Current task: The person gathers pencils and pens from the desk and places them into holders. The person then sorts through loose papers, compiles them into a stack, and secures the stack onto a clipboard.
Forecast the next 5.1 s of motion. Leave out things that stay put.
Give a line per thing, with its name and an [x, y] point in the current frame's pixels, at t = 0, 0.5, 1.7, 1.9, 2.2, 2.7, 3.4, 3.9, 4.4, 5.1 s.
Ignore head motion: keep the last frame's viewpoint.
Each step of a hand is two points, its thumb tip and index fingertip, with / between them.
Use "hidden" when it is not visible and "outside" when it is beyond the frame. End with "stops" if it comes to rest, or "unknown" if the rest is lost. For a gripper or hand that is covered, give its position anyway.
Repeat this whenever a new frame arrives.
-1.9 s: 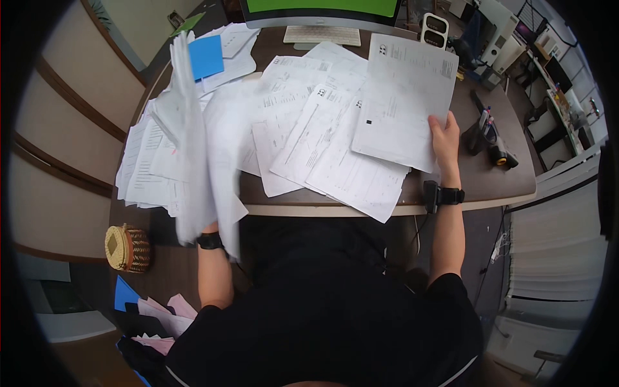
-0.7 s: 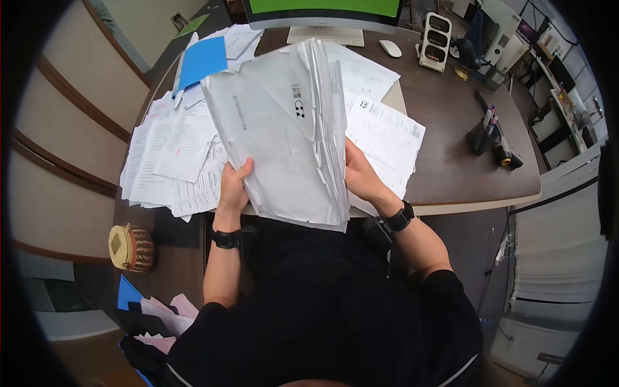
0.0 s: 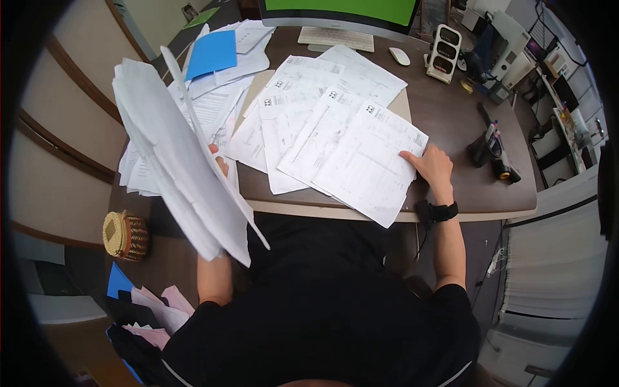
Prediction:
thick stack of white papers: [184, 164] [192, 160] [299, 134] [300, 154] [302, 158] [220, 129] [183, 151] [191, 145] [199, 143] [200, 146]
white sheet with dense drawing: [319, 135] [319, 135] [319, 135] [319, 135] [319, 135] [319, 135] [339, 148] [340, 147] [339, 147] [349, 140]
left hand: [187, 169]/[204, 146] [203, 153]/[223, 136] [258, 145]/[260, 134] [265, 163]/[265, 151] [262, 170]/[265, 160] [193, 161]/[196, 147] [174, 174]/[188, 157] [186, 170]/[196, 155] [194, 171]/[202, 155] [199, 173]/[203, 155]
right hand: [405, 153]/[428, 162] [415, 148]/[424, 142] [336, 143]/[332, 128] [336, 148]/[333, 131] [339, 149]/[332, 137] [372, 145]/[396, 153] [366, 160]/[380, 156] [370, 158]/[382, 145] [371, 158]/[383, 156] [387, 137]/[392, 132]

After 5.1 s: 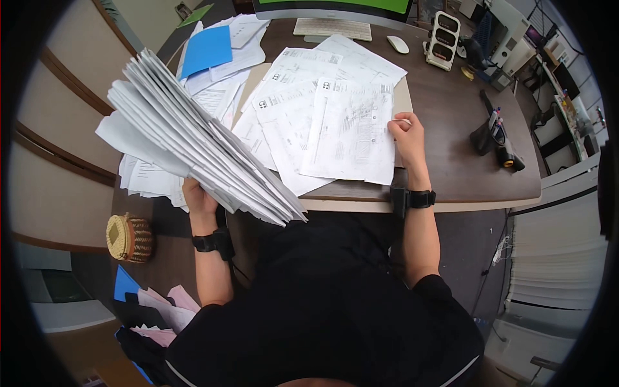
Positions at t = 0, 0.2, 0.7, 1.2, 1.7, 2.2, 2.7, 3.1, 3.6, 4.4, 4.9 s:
thick stack of white papers: [198, 143] [202, 141] [245, 146] [234, 157] [233, 146] [218, 159] [234, 156] [228, 108] [307, 113] [299, 107] [272, 122]
white sheet with dense drawing: [350, 131] [360, 128] [320, 128] [264, 129] [259, 138] [256, 145] [270, 162] [275, 113] hidden hidden hidden
white printed sheet with table: [290, 140] [290, 140] [290, 140] [290, 140] [312, 143] [321, 109] [319, 100] [331, 114] hidden hidden hidden
left hand: [199, 171]/[202, 153] [200, 170]/[205, 152] [231, 165]/[245, 153] [212, 172]/[223, 158] [212, 174]/[222, 162] [208, 187]/[208, 174] [221, 175]/[217, 158] [232, 142]/[225, 124] [273, 124]/[262, 103] [270, 133]/[257, 110] [271, 151]/[259, 135]
right hand: [389, 126]/[393, 121] [390, 118]/[391, 114] [343, 153]/[340, 150] [302, 161]/[288, 153] [333, 130]/[353, 122] [350, 110]/[354, 108] [351, 105]/[348, 99] [342, 114]/[338, 107] [344, 108]/[337, 99] [344, 140]/[343, 114] [325, 167]/[322, 140]

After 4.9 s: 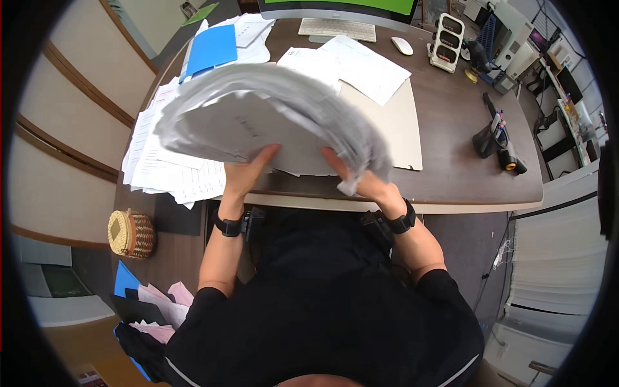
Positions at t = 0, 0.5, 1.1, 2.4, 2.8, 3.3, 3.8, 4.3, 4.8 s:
thick stack of white papers: [276, 121] [176, 145] [190, 138] [198, 132] [202, 132] [206, 128] [221, 127] [320, 111] [353, 95]
white printed form with logo: [308, 90] [308, 90] [275, 123] [285, 117] [285, 118] [290, 113] [301, 109] hidden hidden
left hand: [274, 150]/[262, 134] [181, 157]/[175, 144] [192, 157]/[183, 144] [200, 157]/[188, 145] [204, 158]/[191, 144] [207, 157]/[193, 143] [221, 156]/[210, 139] [290, 123]/[277, 112] [312, 113]/[309, 102]
right hand: [328, 166]/[325, 139] [306, 129]/[338, 131] [309, 133]/[326, 119] [322, 126]/[332, 115] [319, 123]/[326, 110] [320, 116]/[334, 109] [328, 113]/[335, 111] [360, 118]/[355, 102] [365, 120]/[371, 104]

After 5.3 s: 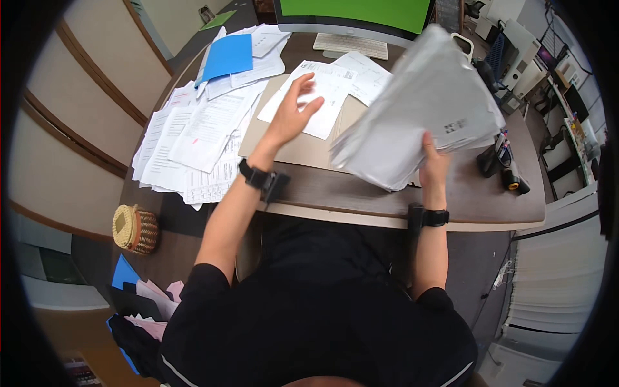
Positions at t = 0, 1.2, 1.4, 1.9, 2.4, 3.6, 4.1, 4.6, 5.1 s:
thick stack of white papers: [418, 111] [417, 123] [417, 125] [393, 97] [334, 104] [279, 118] [278, 120] [279, 118] [329, 106]
white sheet with printed header: [308, 99] [353, 99] [376, 100] hidden hidden hidden hidden hidden hidden
white sheet with faint diagram: [366, 75] [366, 75] [366, 75] [366, 75] hidden [366, 84] [361, 127] [359, 144] hidden
left hand: [322, 106]/[314, 80] [320, 126]/[320, 101] [341, 137]/[344, 113] [321, 128]/[326, 112] [307, 126]/[301, 112] [272, 140]/[272, 130] [272, 140]/[272, 130] [272, 141]/[272, 131] [301, 123]/[296, 112]
right hand: [422, 133]/[428, 125] [422, 139]/[414, 131] [422, 140]/[416, 130] [414, 127]/[419, 113] [358, 129]/[367, 110] [393, 117]/[392, 118] [362, 167]/[361, 160] [378, 143]/[392, 133] [366, 128]/[363, 112]

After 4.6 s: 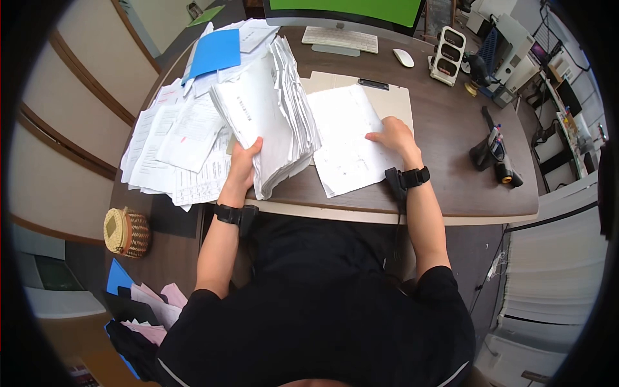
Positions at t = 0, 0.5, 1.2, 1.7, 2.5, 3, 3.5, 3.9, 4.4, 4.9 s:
thick stack of white papers: [268, 114] [319, 101] [344, 81] [333, 94] [340, 97] [332, 96] [331, 91] [400, 107] [414, 131] [385, 161]
beige clipboard folder: [324, 121] [324, 121] [324, 121] [324, 121] [324, 121] [324, 121] [324, 121] [324, 121] [319, 126] [317, 146]
left hand: [261, 138]/[261, 128] [291, 119]/[285, 108] [305, 112]/[293, 92] [306, 113]/[288, 85] [347, 74]/[378, 43] [368, 86]/[398, 57] [359, 71]/[365, 24] [320, 123]/[320, 94] [332, 166]/[335, 140] [316, 167]/[325, 148]
right hand: [369, 137]/[384, 128] [357, 123]/[354, 107] [368, 104]/[372, 93] [357, 121]/[359, 112] [358, 133]/[361, 111] [349, 134]/[353, 113] [354, 126]/[355, 117] [418, 126]/[416, 121] [434, 146]/[431, 142] [410, 166]/[406, 165]

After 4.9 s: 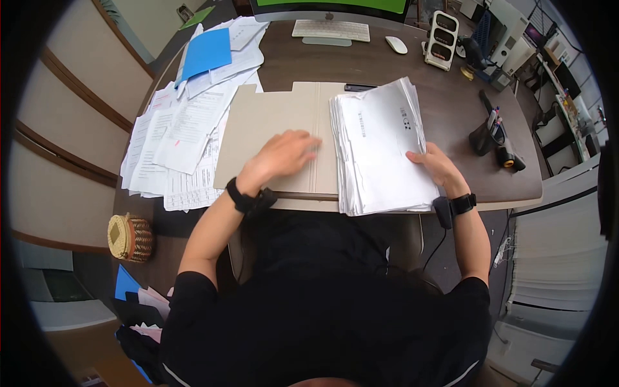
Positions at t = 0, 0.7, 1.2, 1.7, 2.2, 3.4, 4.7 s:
thick stack of white papers: [382, 150] [366, 146] [366, 147] [362, 159] stops
beige clipboard folder: [311, 139] [309, 139] [310, 142] [307, 150] stops
left hand: [312, 160]/[320, 140] [356, 115]/[356, 97] [355, 98]/[355, 81] [362, 98]/[356, 95] [357, 91]/[352, 91] [356, 92]/[353, 92] [357, 140]/[361, 121]
right hand: [408, 154]/[404, 153] [393, 148]/[394, 135] [392, 141]/[396, 132] [385, 132]/[391, 126] [387, 132]/[390, 129] [387, 112]/[389, 116] [365, 100]/[363, 88]

